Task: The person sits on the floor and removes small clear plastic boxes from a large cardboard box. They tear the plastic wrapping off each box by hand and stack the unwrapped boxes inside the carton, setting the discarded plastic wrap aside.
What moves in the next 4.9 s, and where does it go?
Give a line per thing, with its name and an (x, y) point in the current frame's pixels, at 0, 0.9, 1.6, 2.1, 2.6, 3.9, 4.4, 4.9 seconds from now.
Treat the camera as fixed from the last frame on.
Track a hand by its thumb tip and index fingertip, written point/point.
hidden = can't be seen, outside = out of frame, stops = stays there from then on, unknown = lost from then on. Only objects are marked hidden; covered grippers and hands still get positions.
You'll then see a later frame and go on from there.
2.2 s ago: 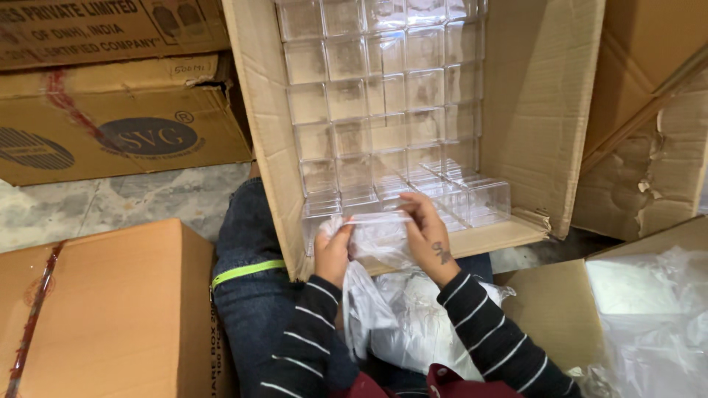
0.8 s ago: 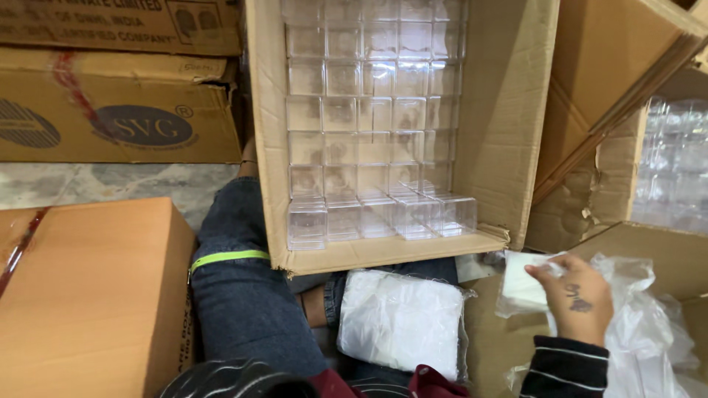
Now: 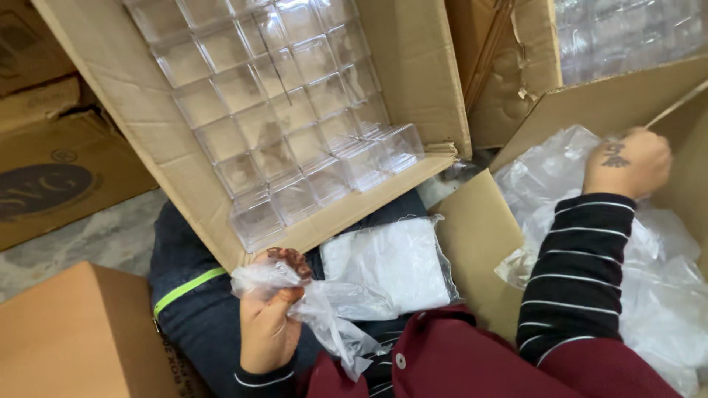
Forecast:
thin translucent plastic bag: (315, 306) (326, 264) (342, 248) (343, 261) (352, 269) (312, 226) (310, 223) (330, 244)
left hand: (298, 290)/(284, 256) (297, 208)/(240, 203) (295, 214)/(277, 201) (311, 239)/(301, 223) (327, 243)/(316, 236) (273, 194)/(259, 200) (275, 199)/(279, 199) (291, 233)/(293, 227)
right hand: (623, 152)/(628, 146) (378, 138)/(413, 117) (358, 166)/(366, 144) (337, 228)/(335, 223) (343, 230)/(342, 235) (309, 181)/(309, 173) (315, 201)/(309, 186) (346, 221)/(334, 207)

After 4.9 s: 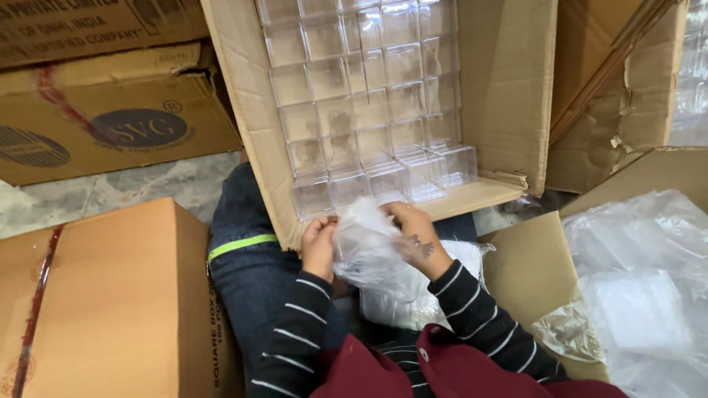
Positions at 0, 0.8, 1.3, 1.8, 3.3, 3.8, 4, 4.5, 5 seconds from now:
thin translucent plastic bag: (367, 245) (556, 210) hidden hidden hidden hidden hidden hidden hidden
thin translucent plastic bag: hidden (371, 256) (380, 256) (410, 253) (389, 267) (398, 262) (394, 262) (402, 256) (385, 235)
left hand: (334, 225)/(337, 220) (336, 228)/(338, 205) (355, 248)/(352, 211) (393, 256)/(384, 237) (379, 247)/(377, 232) (381, 244)/(381, 235) (380, 242)/(381, 233) (378, 241)/(384, 255) (390, 250)/(388, 234)
right hand: (388, 228)/(380, 212) (618, 179)/(619, 179) (653, 232)/(662, 225) (404, 280)/(403, 228) (394, 261)/(390, 232) (409, 244)/(404, 229) (402, 249)/(397, 250) (420, 227)/(423, 246) (408, 241)/(399, 233)

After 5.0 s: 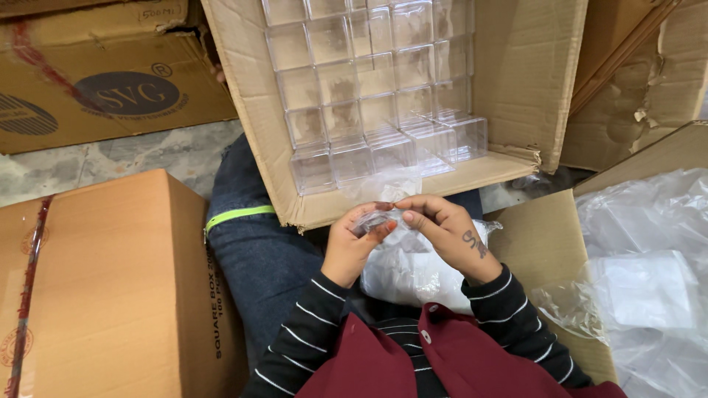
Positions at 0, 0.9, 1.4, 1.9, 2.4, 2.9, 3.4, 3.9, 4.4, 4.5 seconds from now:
thin translucent plastic bag: (385, 210) (405, 236) (399, 229) (394, 201) (403, 191) (398, 196) (347, 241) (335, 236) outside outside
left hand: (390, 226)/(388, 209) (382, 223)/(391, 236) (369, 188)/(360, 198) (373, 162)/(366, 148) (374, 157)/(373, 153) (358, 169)/(362, 169) (342, 188)/(347, 180) (326, 176)/(325, 174) (336, 168)/(333, 170) (340, 177)/(337, 175)
right hand: (409, 217)/(400, 208) (440, 191)/(424, 218) (422, 186)/(427, 182) (414, 179)/(396, 153) (422, 175)/(409, 139) (422, 175)/(413, 156) (404, 194)/(401, 190) (354, 237)/(356, 207) outside outside

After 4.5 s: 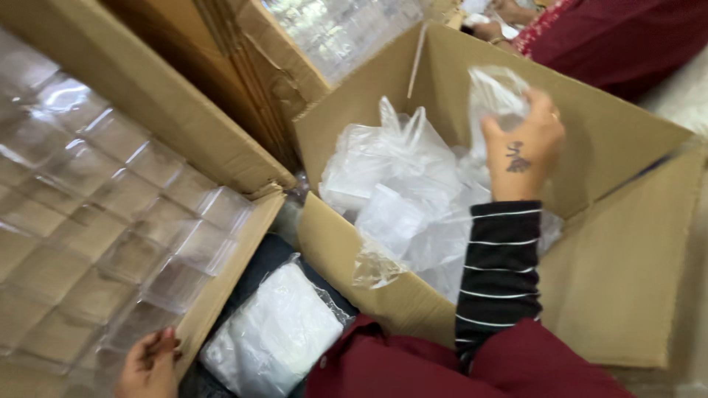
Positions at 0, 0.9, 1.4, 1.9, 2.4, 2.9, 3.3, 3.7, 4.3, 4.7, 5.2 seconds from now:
pile of crumpled plastic wrap: (415, 197) (433, 200) (432, 212) (440, 208) (439, 213) stops
left hand: (168, 328)/(165, 329) (189, 329)/(180, 330) (191, 329)/(180, 330) (197, 329)/(187, 330) (189, 330)/(181, 333) (185, 317)/(179, 323) (184, 322)/(178, 329) (179, 314)/(176, 323) (187, 331)/(181, 335) stops
right hand: (488, 118)/(524, 92) (340, 173)/(371, 158) (391, 176)/(415, 166) (389, 150)/(386, 139) (395, 169)/(393, 151) (395, 156)/(411, 141) (411, 183)/(407, 154) (397, 178)/(388, 151) (446, 176)/(484, 137) (439, 168)/(468, 113) (416, 195)/(438, 151)

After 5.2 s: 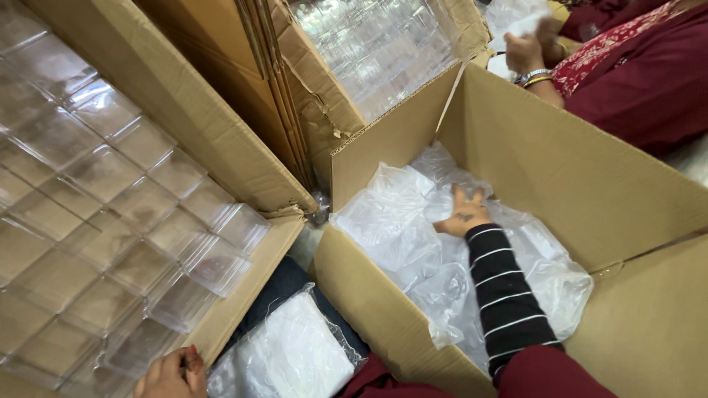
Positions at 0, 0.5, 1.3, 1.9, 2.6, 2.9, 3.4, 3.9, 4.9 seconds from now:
left hand: (194, 350)/(188, 352) (210, 345)/(185, 341) (214, 351)/(179, 343) (236, 376)/(196, 345) (230, 379)/(193, 351) (223, 382)/(190, 349) (227, 377)/(192, 344) (223, 381)/(189, 347) (221, 383)/(188, 352)
right hand: (434, 228)/(459, 185) (442, 220)/(467, 181) (500, 198)/(522, 194) (461, 254)/(478, 230) (459, 253)/(463, 243) (457, 241)/(463, 232) (452, 257)/(470, 238) (471, 261)/(498, 242) (534, 266)/(560, 262)

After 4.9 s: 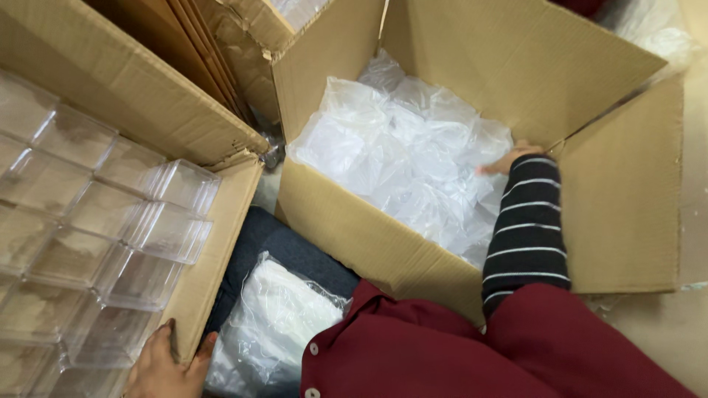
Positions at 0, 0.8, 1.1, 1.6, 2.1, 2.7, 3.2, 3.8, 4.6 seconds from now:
pile of crumpled plastic wrap: (409, 155) (411, 149) (412, 145) (421, 143) (418, 144) (417, 148) (417, 145) (412, 149) (427, 150)
left hand: (213, 341)/(166, 324) (215, 342)/(168, 324) (213, 344)/(168, 325) (211, 345)/(167, 329) (210, 346)/(166, 329) (209, 346)/(165, 330) (210, 347)/(164, 332) (207, 355)/(163, 338) (207, 354)/(163, 337)
right hand: (488, 162)/(509, 153) (499, 169)/(520, 128) (479, 163)/(492, 147) (496, 212)/(496, 180) (467, 184)/(462, 162) (458, 210)/(451, 176) (462, 175)/(479, 162) (409, 210)/(435, 183) (509, 178)/(519, 149)

